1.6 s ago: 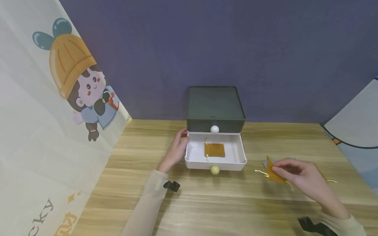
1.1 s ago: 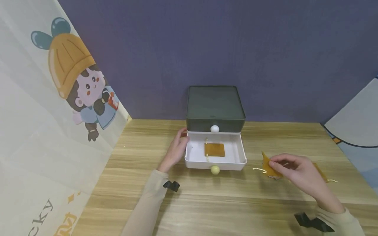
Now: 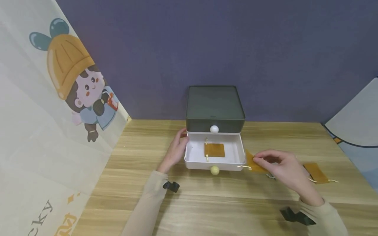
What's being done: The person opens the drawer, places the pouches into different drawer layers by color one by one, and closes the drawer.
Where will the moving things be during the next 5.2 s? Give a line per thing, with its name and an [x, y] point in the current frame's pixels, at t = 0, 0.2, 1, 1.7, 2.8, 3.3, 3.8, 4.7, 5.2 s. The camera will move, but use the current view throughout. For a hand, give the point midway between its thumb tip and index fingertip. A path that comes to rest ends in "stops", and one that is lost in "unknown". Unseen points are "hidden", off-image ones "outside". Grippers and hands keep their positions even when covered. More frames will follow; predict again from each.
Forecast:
orange drawstring pouch: [255, 163] [251, 161] [237, 154] [228, 149] [217, 148] [216, 152] stops
right hand: [257, 160] [255, 158] [241, 153] [232, 149] [220, 147] [223, 146] [237, 145] [265, 149] [276, 157]

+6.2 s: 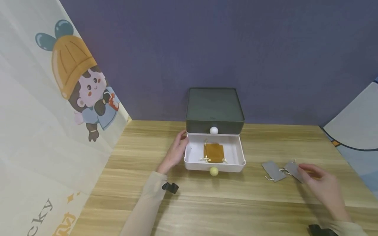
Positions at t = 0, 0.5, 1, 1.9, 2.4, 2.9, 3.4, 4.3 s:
orange drawstring pouch: [314, 174] [314, 174] [314, 174] [314, 175] [314, 175] [324, 172] [314, 166] [293, 163]
right hand: [303, 169] [319, 174] [324, 180] [320, 183] [322, 184] [335, 180] [325, 174] [306, 171]

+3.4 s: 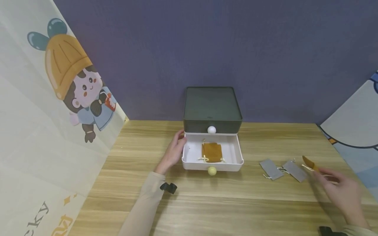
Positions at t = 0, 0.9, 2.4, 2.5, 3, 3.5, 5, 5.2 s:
orange drawstring pouch: [311, 165] [292, 162] [273, 156] [271, 155] [267, 152] [263, 151] [237, 150] [235, 149]
right hand: [323, 172] [304, 169] [285, 162] [283, 162] [278, 158] [272, 158] [246, 156] [244, 157]

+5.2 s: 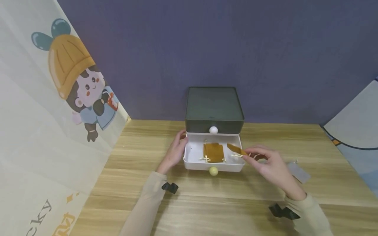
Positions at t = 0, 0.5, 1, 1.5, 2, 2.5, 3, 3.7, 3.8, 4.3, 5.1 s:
orange drawstring pouch: [237, 149] [234, 147] [226, 145] [220, 144] [218, 145] [216, 145] [214, 149] stops
right hand: [245, 157] [241, 154] [233, 152] [229, 151] [227, 151] [224, 150] [224, 157] [220, 173] [219, 174] stops

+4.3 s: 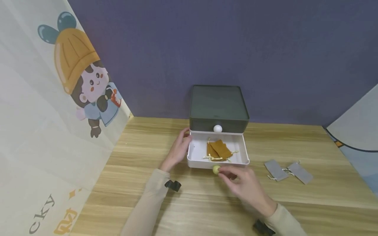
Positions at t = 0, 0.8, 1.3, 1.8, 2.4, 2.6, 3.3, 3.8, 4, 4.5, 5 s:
right hand: [221, 175] [220, 174] [220, 173] [221, 172] [221, 172] [221, 172] [221, 169] [221, 168] [221, 168] [221, 165] [221, 164]

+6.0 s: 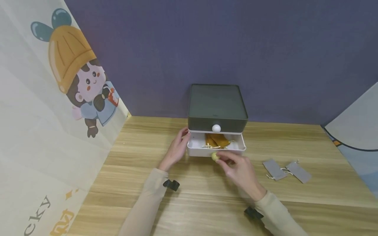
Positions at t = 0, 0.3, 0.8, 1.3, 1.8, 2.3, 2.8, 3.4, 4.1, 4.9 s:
white drawer with yellow knob: [216, 146] [216, 145] [216, 145] [216, 144] [216, 143] [216, 142] [216, 141] [215, 139] stops
right hand: [218, 160] [218, 159] [218, 158] [218, 156] [218, 153] [218, 151] [218, 149] [217, 146] [217, 142] [214, 151]

